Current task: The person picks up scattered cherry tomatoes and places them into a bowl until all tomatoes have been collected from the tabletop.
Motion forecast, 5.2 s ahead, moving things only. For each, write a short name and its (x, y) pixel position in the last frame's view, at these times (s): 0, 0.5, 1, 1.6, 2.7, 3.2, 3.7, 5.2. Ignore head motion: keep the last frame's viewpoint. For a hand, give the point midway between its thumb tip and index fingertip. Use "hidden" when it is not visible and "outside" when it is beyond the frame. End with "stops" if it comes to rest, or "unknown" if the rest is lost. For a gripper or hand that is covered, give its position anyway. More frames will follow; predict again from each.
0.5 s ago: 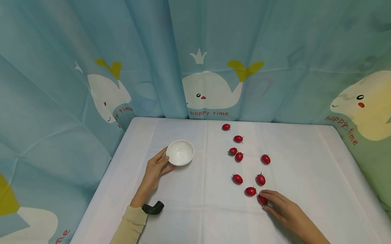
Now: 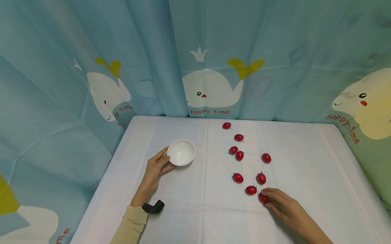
red cherry tomato: (263, 198) (262, 197) (259, 194) (247, 184) (204, 165) (193, 158) (181, 156) (176, 161)
right hand: (263, 202) (262, 202) (259, 199) (247, 188) (204, 168) (193, 160) (180, 158) (176, 161)

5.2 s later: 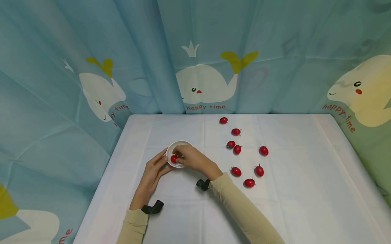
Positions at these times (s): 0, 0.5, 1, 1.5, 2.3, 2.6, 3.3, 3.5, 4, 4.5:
right hand: (174, 158) (175, 159) (184, 159) (205, 162) (243, 174) (249, 178) (248, 185) stops

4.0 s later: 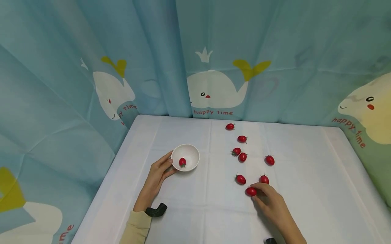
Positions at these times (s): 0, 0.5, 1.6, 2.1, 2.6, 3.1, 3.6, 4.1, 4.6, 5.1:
red cherry tomato: (251, 192) (251, 191) (239, 184) (226, 176) (211, 168) (201, 162) (193, 158) (184, 158) (181, 158) (179, 159)
right hand: (252, 193) (252, 193) (239, 186) (226, 179) (211, 170) (201, 164) (192, 160) (184, 159) (180, 161) (178, 161)

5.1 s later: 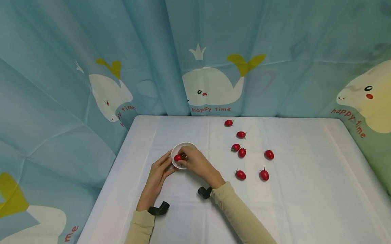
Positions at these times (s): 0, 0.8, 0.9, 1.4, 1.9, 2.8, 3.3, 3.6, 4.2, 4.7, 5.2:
red cherry tomato: (241, 175) (241, 175) (241, 175) (241, 175) (241, 175) (241, 175) (241, 175) (240, 176) (239, 177) (238, 177) (232, 175)
right hand: (177, 160) (178, 160) (179, 160) (183, 161) (195, 161) (227, 169) (236, 175) (238, 177) (238, 178) (237, 178) (232, 177)

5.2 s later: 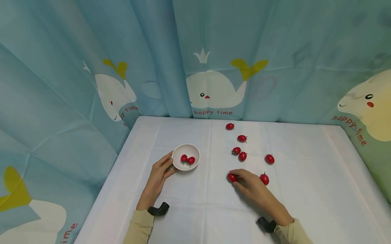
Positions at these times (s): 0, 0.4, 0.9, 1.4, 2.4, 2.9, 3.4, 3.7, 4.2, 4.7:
red cherry tomato: (232, 178) (226, 172) (210, 165) (198, 160) (186, 158) (186, 157) (187, 157) (188, 156) stops
right hand: (232, 180) (225, 175) (209, 167) (197, 162) (186, 159) (185, 158) (187, 159) (188, 160) (192, 163) (209, 164)

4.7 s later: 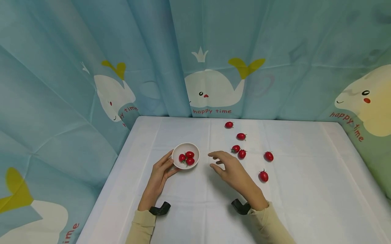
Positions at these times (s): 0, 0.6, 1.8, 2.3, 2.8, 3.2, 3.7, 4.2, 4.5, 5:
red cherry tomato: (263, 176) (263, 176) (263, 176) (264, 176) (261, 175) (258, 174) (246, 168) (234, 163) (225, 160) (211, 155)
right hand: (209, 162) (232, 164) (265, 172) (264, 177) (263, 178) (260, 175) (247, 170) (235, 165) (225, 163) (211, 158)

